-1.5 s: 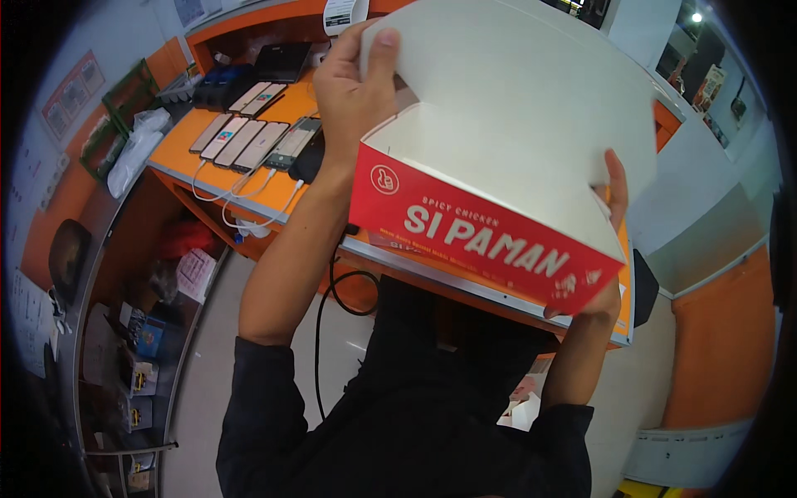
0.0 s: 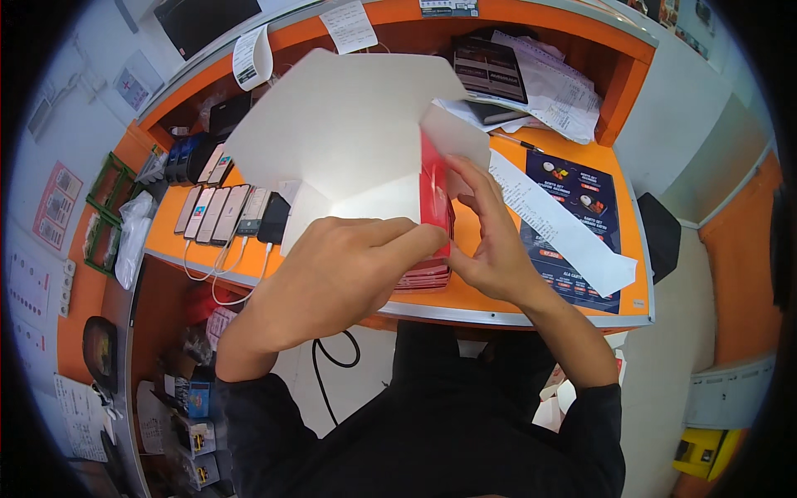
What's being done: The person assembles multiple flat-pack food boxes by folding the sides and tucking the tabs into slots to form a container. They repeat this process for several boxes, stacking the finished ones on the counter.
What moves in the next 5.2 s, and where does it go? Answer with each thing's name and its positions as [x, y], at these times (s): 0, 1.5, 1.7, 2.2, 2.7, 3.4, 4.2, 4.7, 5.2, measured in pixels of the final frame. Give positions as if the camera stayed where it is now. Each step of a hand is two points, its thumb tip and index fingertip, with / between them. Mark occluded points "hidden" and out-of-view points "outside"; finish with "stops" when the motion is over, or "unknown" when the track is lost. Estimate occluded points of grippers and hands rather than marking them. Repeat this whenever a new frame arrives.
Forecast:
red and white food box: [367, 187] [365, 209] [363, 216] [365, 207] [375, 215] [320, 186] [339, 192] stops
red and white food box: hidden hidden hidden hidden hidden hidden [613, 325] [613, 325] [646, 325]
stack of nested red food boxes: [421, 276] [408, 293] [423, 293] [427, 293] [383, 297] [410, 262] stops
left hand: [408, 256]/[430, 239] [400, 205]/[425, 197] [399, 221]/[418, 213] [404, 229]/[418, 219] [423, 227]/[430, 215] [260, 203]/[262, 184] [614, 339]/[620, 319] [640, 333]/[635, 322] [628, 347]/[629, 331]
right hand: [441, 235]/[445, 162] [448, 241]/[448, 232] [441, 233]/[449, 224] [441, 232]/[449, 223] [456, 237]/[457, 210] [509, 347]/[531, 298] [576, 341]/[575, 342] [598, 324]/[595, 323] [636, 336]/[638, 341]

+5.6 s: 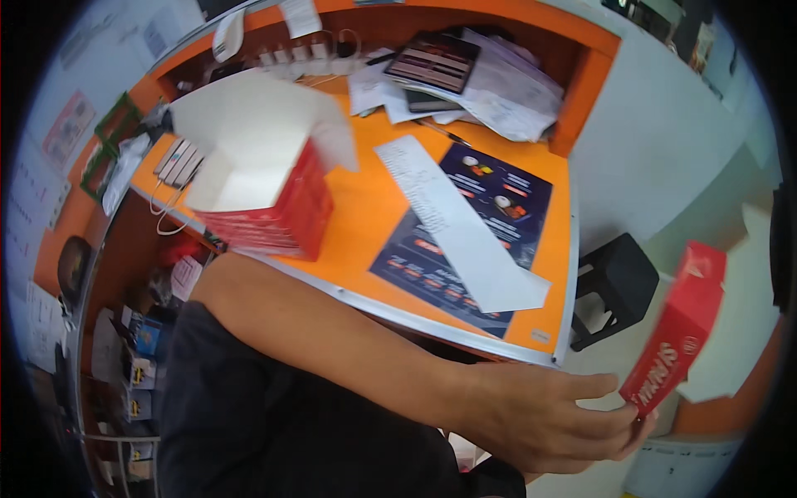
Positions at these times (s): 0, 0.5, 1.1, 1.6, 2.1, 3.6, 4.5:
red and white food box: [704, 324] [259, 141] [241, 139] [247, 145] [251, 150] [259, 150] [248, 166]
stack of nested red food boxes: [274, 227] [274, 227] [274, 227] hidden hidden [296, 248] [243, 248]
left hand: [577, 445]/[600, 433] [217, 238]/[213, 222] [217, 201]/[219, 180] [263, 231]/[288, 183] [241, 225]/[262, 196] [262, 185]/[279, 175] [217, 152]/[219, 138]
right hand: [641, 403]/[655, 406] [374, 292]/[313, 266] [300, 174]/[263, 157] [292, 206]/[280, 170] [307, 203]/[330, 172] [312, 202]/[323, 189] [276, 198]/[290, 185]

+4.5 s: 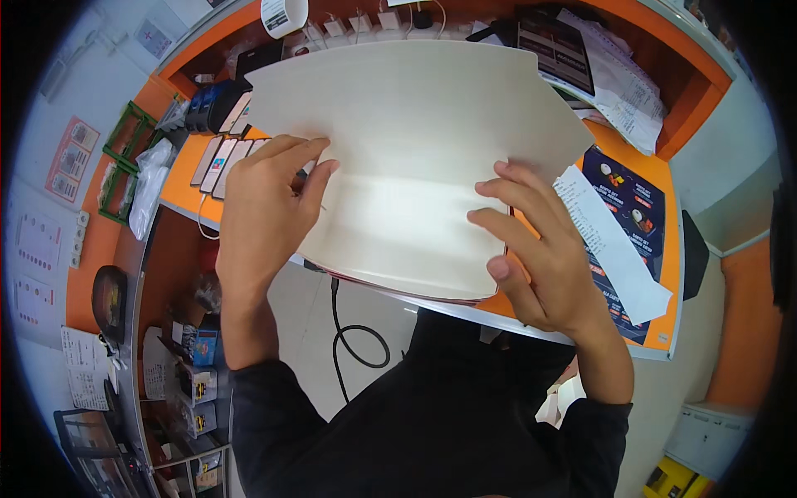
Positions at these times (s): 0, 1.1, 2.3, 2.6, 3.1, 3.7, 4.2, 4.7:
red and white food box: [405, 193] [417, 169] [417, 169] [417, 169] hidden hidden hidden hidden
red and white food box: hidden hidden [696, 395] [639, 416] [483, 152] [452, 139] [404, 162] [405, 160]
stack of nested red food boxes: [398, 294] [416, 258] stops
left hand: [331, 168]/[326, 146] [468, 392]/[483, 383] [626, 432]/[680, 404] [604, 410]/[651, 381] [249, 90]/[280, 43] [269, 123]/[247, 99] [419, 280]/[473, 211] [413, 280]/[482, 239]
right hand: [491, 253]/[482, 222] [583, 395]/[585, 393] [659, 453]/[686, 447] outside [561, 367]/[691, 138] [485, 266]/[537, 100] [481, 287]/[514, 120] [503, 237]/[514, 155]

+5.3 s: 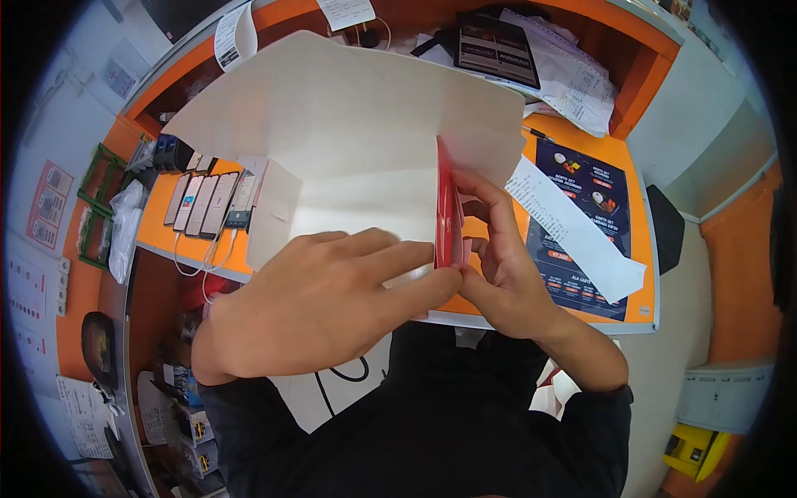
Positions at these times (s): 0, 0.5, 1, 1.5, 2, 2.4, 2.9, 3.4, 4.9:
red and white food box: [355, 187] [379, 171] [371, 173] [374, 194] [370, 199] [471, 150] [471, 150] [471, 150] hidden
red and white food box: hidden hidden hidden hidden hidden hidden hidden [563, 379] [456, 137]
stack of nested red food boxes: [410, 278] [442, 278] [449, 277] [456, 271] stops
left hand: [408, 308]/[440, 276] [402, 210]/[442, 188] [421, 209]/[435, 201] [371, 186]/[378, 160] [278, 182]/[278, 162] [250, 177]/[257, 160] [230, 167]/[228, 135] [351, 305]/[348, 259] [287, 84]/[223, 56]
right hand: [452, 271]/[455, 180] [450, 240]/[458, 213] [457, 230]/[464, 203] [470, 241]/[463, 197] [447, 271]/[438, 208] [510, 378]/[527, 368] [504, 366]/[514, 362] [557, 394]/[561, 394] [522, 208]/[558, 192]

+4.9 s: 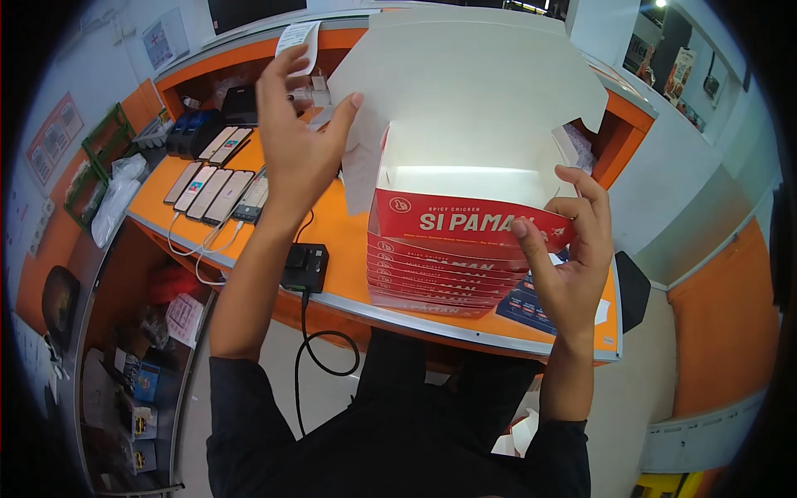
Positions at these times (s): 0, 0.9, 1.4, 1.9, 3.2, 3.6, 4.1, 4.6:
red and white food box: [471, 168] [440, 160] [439, 173] [445, 177] [430, 191] [422, 196] [438, 171] [546, 196]
left hand: [356, 97]/[315, 55] [474, 244]/[522, 221] [460, 269]/[493, 260] [466, 226]/[493, 224] [379, 180]/[406, 158] [335, 162]/[371, 153] [301, 167]/[333, 145] [403, 246]/[404, 195]
right hand: [513, 225]/[540, 216] [506, 250]/[529, 171] [502, 263]/[513, 202] [488, 259]/[496, 236] [501, 243]/[484, 212] [501, 243]/[481, 218] [462, 222]/[468, 189] [562, 386]/[577, 375]

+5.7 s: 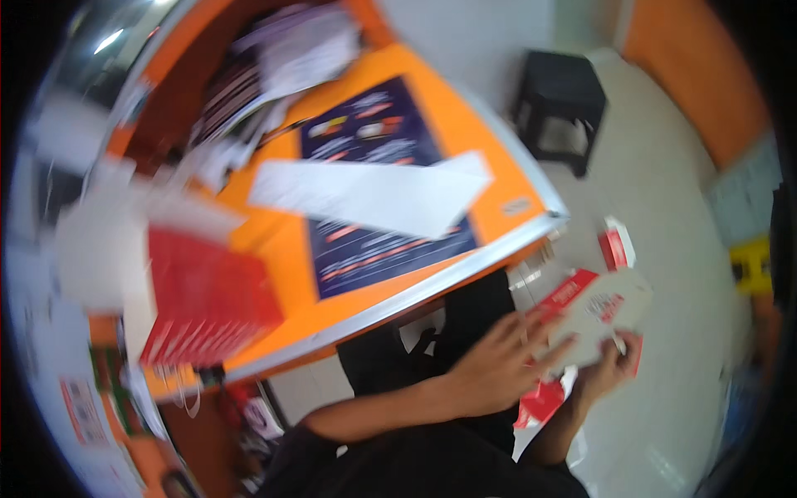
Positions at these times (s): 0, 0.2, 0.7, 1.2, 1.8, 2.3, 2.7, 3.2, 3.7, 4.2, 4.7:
red and white food box: [592, 317] [600, 343] [114, 385] [95, 267] [115, 284] [111, 292] [123, 290] [125, 287] [137, 292] [145, 287] [156, 286]
left hand: [535, 383]/[568, 343] [555, 399]/[578, 366] [41, 358]/[40, 315] [56, 287]/[55, 275] [159, 321]/[127, 273] [157, 349]/[140, 317] [165, 354]/[159, 324] [171, 352]/[175, 334] [115, 304]/[108, 293] [124, 310]/[121, 299] [133, 302]/[133, 291]
right hand: [607, 340]/[614, 335] [627, 405]/[646, 383] unknown

